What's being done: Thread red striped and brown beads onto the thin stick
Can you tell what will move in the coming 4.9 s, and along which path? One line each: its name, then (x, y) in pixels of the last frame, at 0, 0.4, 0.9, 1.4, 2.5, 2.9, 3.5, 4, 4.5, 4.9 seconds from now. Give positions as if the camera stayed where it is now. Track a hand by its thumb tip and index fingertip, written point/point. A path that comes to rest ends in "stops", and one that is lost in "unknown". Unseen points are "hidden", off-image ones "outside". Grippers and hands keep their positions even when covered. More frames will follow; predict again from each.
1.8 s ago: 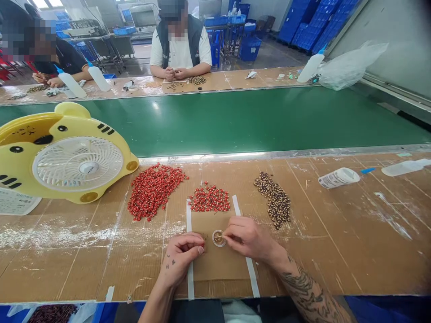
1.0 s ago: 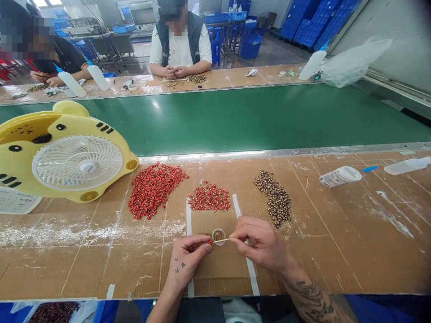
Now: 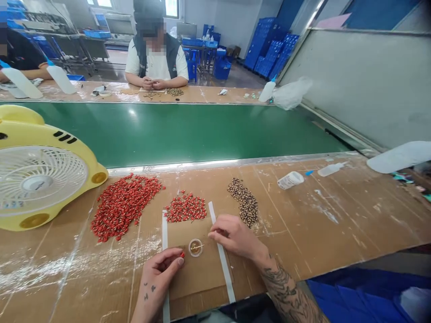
red striped bead: (182, 257) (183, 254) (188, 253) (196, 250) (197, 258) (197, 252) hidden hidden hidden hidden
small brown bead: hidden hidden (227, 216) (200, 246) (199, 257) (198, 251) hidden hidden hidden hidden
left hand: (186, 258)/(183, 254) (184, 257)/(182, 252) (191, 255)/(189, 250) (194, 253)/(198, 250) (193, 262)/(202, 260) (194, 254)/(200, 250) (148, 218)/(156, 214) (141, 228)/(145, 226) (141, 238)/(146, 239) (160, 249)/(166, 247)
right hand: (212, 230)/(215, 233) (241, 199)/(238, 203) (229, 214)/(228, 217) (202, 246)/(199, 247) (198, 258)/(195, 263) (199, 253)/(196, 257) (210, 244)/(206, 245) (201, 243)/(203, 249) (199, 247)/(199, 254) (199, 245)/(201, 253)

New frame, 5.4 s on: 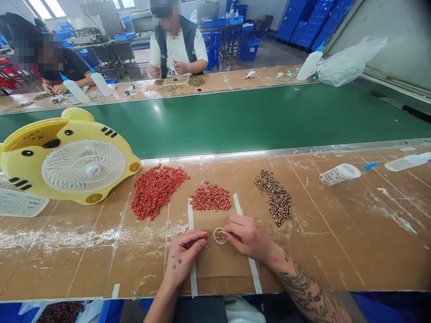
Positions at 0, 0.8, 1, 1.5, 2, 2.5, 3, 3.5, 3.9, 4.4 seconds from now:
red striped bead: (205, 238) (211, 240) (212, 240) (209, 240) (209, 240) (216, 238) (219, 238) (220, 242) (220, 242) hidden
small brown bead: hidden hidden hidden hidden hidden (228, 227) (220, 236) (221, 240) hidden hidden
left hand: (206, 240)/(208, 237) (212, 242)/(212, 239) (212, 242)/(212, 239) (211, 242)/(210, 238) (209, 242)/(209, 238) (216, 240)/(217, 238) (216, 242)/(222, 240) (218, 245)/(223, 244) (218, 244)/(225, 242) (191, 203)/(197, 199)
right hand: (225, 232)/(227, 240) (225, 232)/(227, 241) (226, 229)/(231, 241) (241, 214)/(242, 219) (264, 192)/(260, 195) (233, 230)/(228, 232) (222, 239)/(220, 243) (221, 242)/(220, 244) (220, 240)/(219, 246) (235, 221)/(231, 224)

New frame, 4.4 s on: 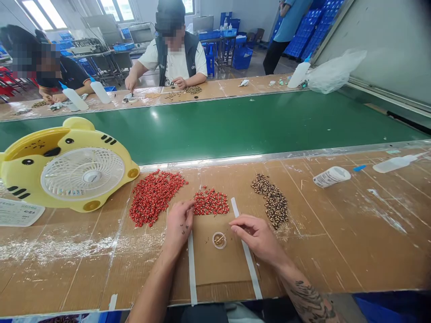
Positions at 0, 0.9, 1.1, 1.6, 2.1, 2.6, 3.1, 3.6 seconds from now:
red striped bead: hidden hidden hidden (197, 243) (199, 252) (207, 247) stops
left hand: (189, 209)/(196, 204) (173, 227)/(180, 230) (178, 229)/(182, 228) (197, 245)/(193, 237) (203, 257)/(199, 249) (207, 250)/(209, 245) stops
right hand: (233, 226)/(229, 229) (225, 239)/(226, 246) (221, 242)/(224, 249) (221, 237)/(226, 246) (222, 237)/(227, 246) (222, 238)/(226, 246) (223, 242)/(225, 248) (224, 238)/(229, 248)

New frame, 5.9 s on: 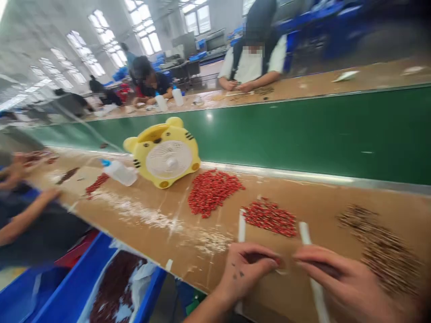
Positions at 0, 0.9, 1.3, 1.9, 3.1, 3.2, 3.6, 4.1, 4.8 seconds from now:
red striped bead: (278, 261) (286, 268) (286, 267) (284, 269) hidden hidden hidden hidden hidden
left hand: (283, 266)/(281, 262) (281, 268)/(288, 271) (281, 268)/(288, 271) (282, 270)/(288, 274) (229, 208)/(234, 207) (223, 209)/(228, 210) (224, 210)/(227, 214) (223, 214)/(228, 214) (225, 218)/(230, 223)
right hand: (298, 265)/(295, 262) (294, 273)/(294, 280) (294, 271)/(290, 278) (290, 272)/(283, 272) (305, 261)/(297, 257) (293, 260)/(287, 252) (286, 264)/(286, 270) (289, 262)/(289, 272) (290, 261)/(294, 274)

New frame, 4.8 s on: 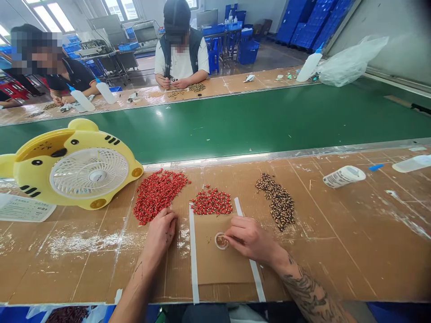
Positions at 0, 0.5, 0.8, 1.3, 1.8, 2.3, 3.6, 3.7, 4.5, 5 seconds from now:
thin wooden stick: (222, 236) (221, 241) (221, 237) (224, 238) (221, 245) (226, 238) (222, 240) stops
red striped bead: hidden hidden hidden (210, 244) (214, 246) (211, 243) (214, 244) (216, 244) (223, 241) (221, 242)
small brown bead: hidden hidden hidden hidden hidden hidden (246, 203) (240, 204) (225, 239) (222, 240)
left hand: (173, 219)/(180, 222) (170, 234)/(176, 238) (181, 235)/(187, 236) (210, 246)/(211, 241) (215, 249)/(215, 244) (212, 246)/(211, 242) (216, 246)/(214, 243) (218, 246)/(217, 243) (222, 244)/(225, 244) (220, 243)/(225, 243)
right hand: (226, 236)/(231, 245) (225, 237)/(231, 247) (225, 235)/(230, 244) (229, 236)/(232, 244) (229, 242)/(232, 249) (229, 233)/(237, 243) (250, 206)/(245, 206) (247, 210)/(240, 208) (225, 241)/(227, 244) (222, 244)/(222, 246)

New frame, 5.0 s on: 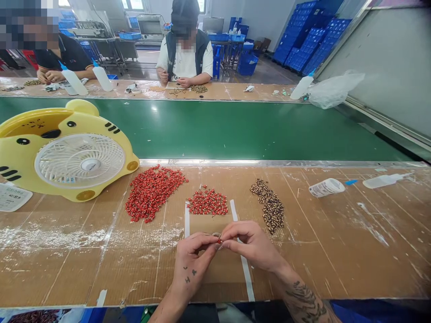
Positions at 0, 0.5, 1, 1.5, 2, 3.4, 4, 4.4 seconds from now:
red striped bead: (220, 241) (223, 253) hidden hidden hidden hidden hidden hidden
left hand: (219, 242)/(223, 243) (220, 254)/(226, 256) (202, 206)/(206, 206) (164, 205)/(168, 204) (165, 204)/(168, 208) (193, 239)/(197, 243) (195, 244)/(199, 244) (196, 246)/(203, 249)
right hand: (221, 243)/(220, 245) (223, 254)/(221, 257) (232, 228)/(227, 228) (225, 234)/(222, 230) (222, 235)/(222, 240) (221, 238)/(224, 244) stops

